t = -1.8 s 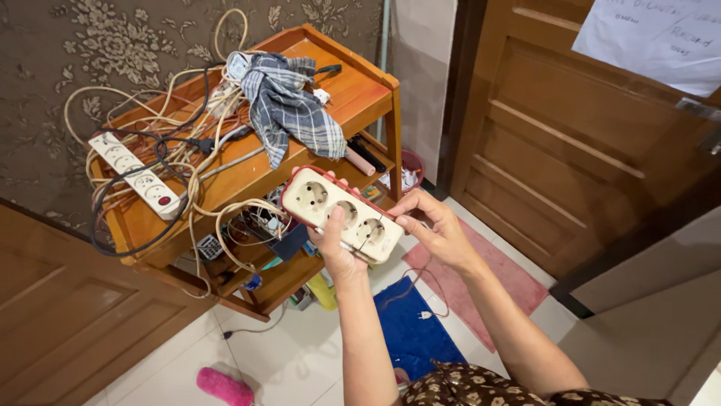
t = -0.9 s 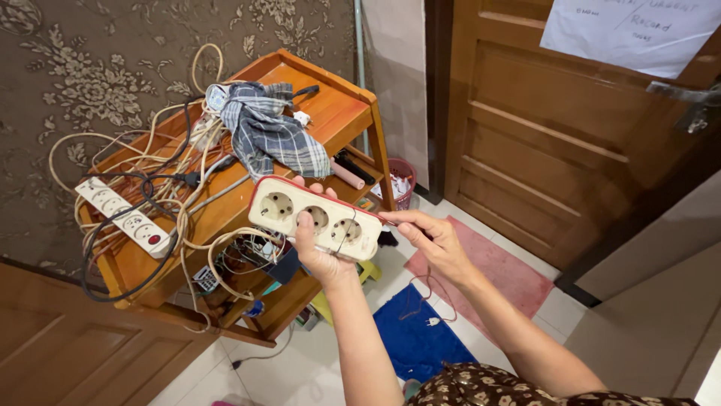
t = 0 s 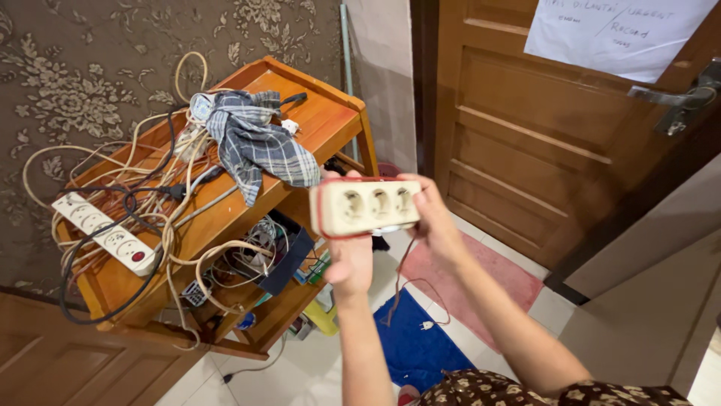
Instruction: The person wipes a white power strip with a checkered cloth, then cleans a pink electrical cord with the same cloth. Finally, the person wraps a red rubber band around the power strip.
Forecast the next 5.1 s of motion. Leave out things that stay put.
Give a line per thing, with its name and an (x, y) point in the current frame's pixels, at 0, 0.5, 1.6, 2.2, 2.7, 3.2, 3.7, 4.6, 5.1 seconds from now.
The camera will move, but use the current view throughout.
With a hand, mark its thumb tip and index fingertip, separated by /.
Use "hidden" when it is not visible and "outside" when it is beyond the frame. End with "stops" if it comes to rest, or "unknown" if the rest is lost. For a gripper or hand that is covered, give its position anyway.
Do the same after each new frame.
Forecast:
white three-socket power strip with red cord: (373, 205) (407, 263) (400, 256) (403, 256) (385, 258) (367, 252) (355, 232) (373, 207) (402, 252)
left hand: (331, 275)/(332, 184) (418, 268)/(416, 212) (384, 246)/(401, 214) (373, 236)/(401, 220) (368, 253)/(370, 213) (336, 236)/(360, 211) (327, 219)/(345, 197) (364, 224)/(336, 178) (381, 240)/(413, 216)
right hand: (416, 192)/(402, 180) (424, 228)/(408, 207) (422, 205)/(418, 197) (425, 203)/(420, 201) (406, 223)/(399, 214) (399, 247)/(384, 230) (397, 241)/(386, 229) (419, 204)/(404, 196) (421, 213)/(405, 201)

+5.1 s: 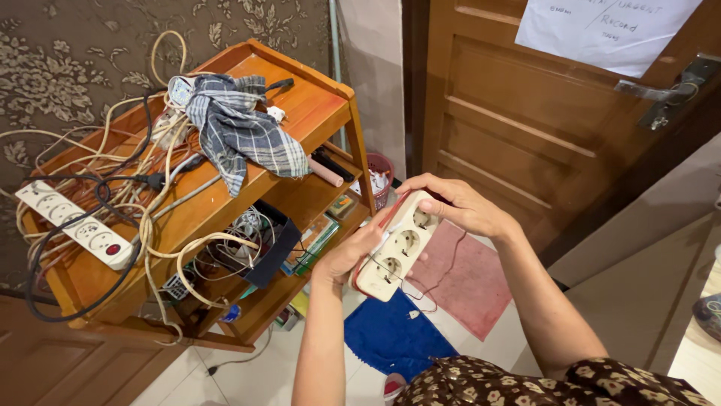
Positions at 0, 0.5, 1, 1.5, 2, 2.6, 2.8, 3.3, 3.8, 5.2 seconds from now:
white three-socket power strip with red cord: (399, 245) (408, 245) (408, 239) (384, 224) (360, 216) (353, 210) (350, 209) (379, 209) (401, 266) (391, 230)
left hand: (378, 232)/(409, 207) (426, 244)/(412, 195) (426, 242)/(404, 196) (391, 218)/(369, 187) (357, 206)/(350, 182) (346, 202)/(330, 179) (343, 203)/(324, 180) (299, 221)/(355, 190) (383, 242)/(417, 233) (385, 234)/(388, 198)
right hand: (420, 204)/(402, 192) (415, 214)/(411, 194) (421, 214)/(415, 191) (416, 207)/(406, 188) (409, 226)/(388, 201) (417, 225)/(391, 205) (394, 234)/(392, 201) (429, 197)/(414, 180) (425, 224)/(404, 213) (418, 191)/(408, 173)

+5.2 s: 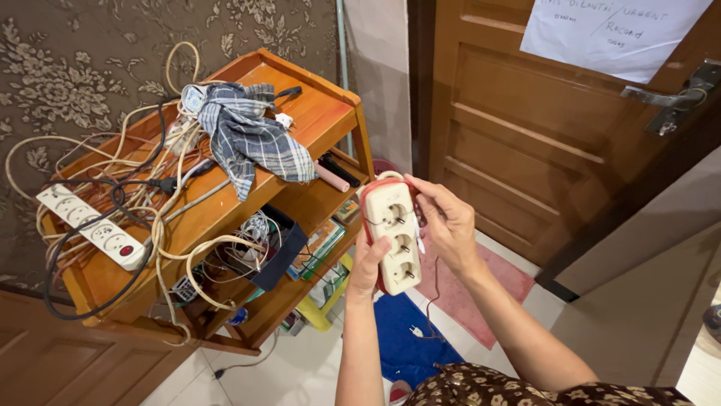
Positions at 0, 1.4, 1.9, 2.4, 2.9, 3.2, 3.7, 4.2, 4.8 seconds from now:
white three-socket power strip with red cord: (393, 236) (377, 164) (359, 171) (399, 207) (406, 248) (408, 248) (388, 244) (367, 246) (375, 210)
left hand: (387, 240)/(390, 205) (364, 163)/(380, 135) (364, 170)/(338, 145) (332, 201)/(385, 188) (411, 246)/(400, 203) (418, 247)/(402, 206) (391, 241)/(371, 208) (365, 241)/(355, 214) (369, 206)/(358, 187)
right hand: (420, 198)/(410, 180) (425, 189)/(418, 170) (401, 191)/(396, 174) (425, 167)/(409, 155) (403, 210)/(385, 194) (419, 191)/(393, 191) (409, 215)/(394, 193) (403, 239)/(386, 223) (392, 263)/(398, 195)

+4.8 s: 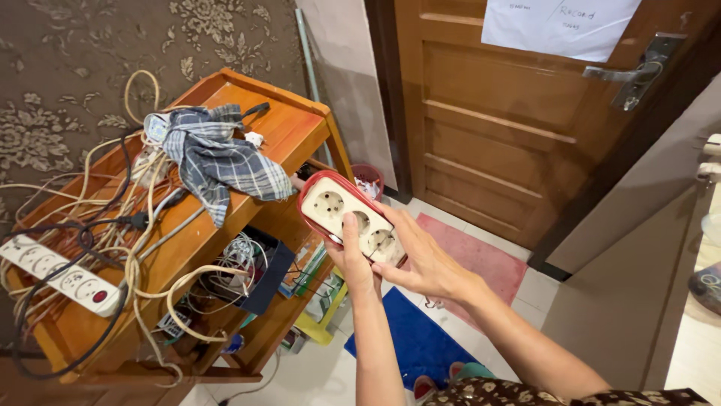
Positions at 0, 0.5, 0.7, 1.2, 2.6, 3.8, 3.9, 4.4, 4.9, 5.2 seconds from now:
white three-socket power strip with red cord: (354, 220) (369, 182) (354, 180) (354, 186) (381, 234) (327, 244) (322, 245) (315, 241) (313, 236) (316, 224)
left hand: (349, 217)/(336, 199) (373, 180)/(358, 151) (358, 175)/(344, 155) (383, 213)/(345, 172) (391, 229)/(375, 195) (324, 241)/(311, 213) (318, 240)/(311, 212) (315, 236)/(304, 210) (316, 229)/(285, 214) (323, 225)/(290, 208)
right hand: (376, 272)/(375, 203) (393, 237)/(393, 171) (383, 226)/(385, 176) (393, 177)/(376, 169) (397, 184)/(379, 174) (383, 235)/(389, 250) (383, 240)/(390, 255) (379, 232)/(364, 245) (353, 239)/(338, 224) (356, 216)/(344, 210)

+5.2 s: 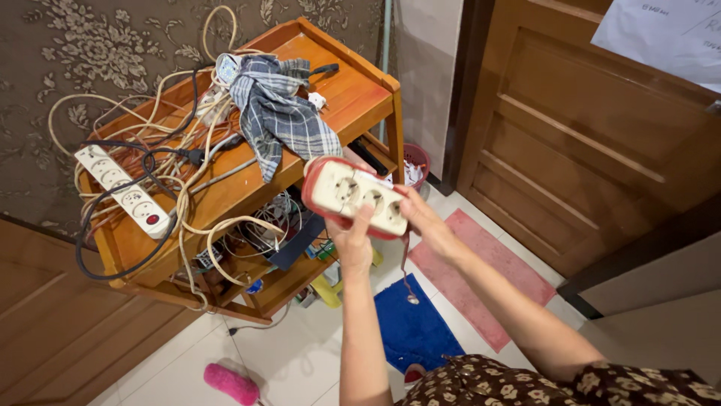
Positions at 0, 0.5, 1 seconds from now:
white three-socket power strip with red cord: (360, 198) (394, 240) (396, 261)
left hand: (368, 202)/(339, 176) (321, 212)/(386, 213) (394, 253)/(407, 223)
right hand: (403, 200)/(389, 190) (414, 198)/(393, 202) (403, 218)/(384, 208)

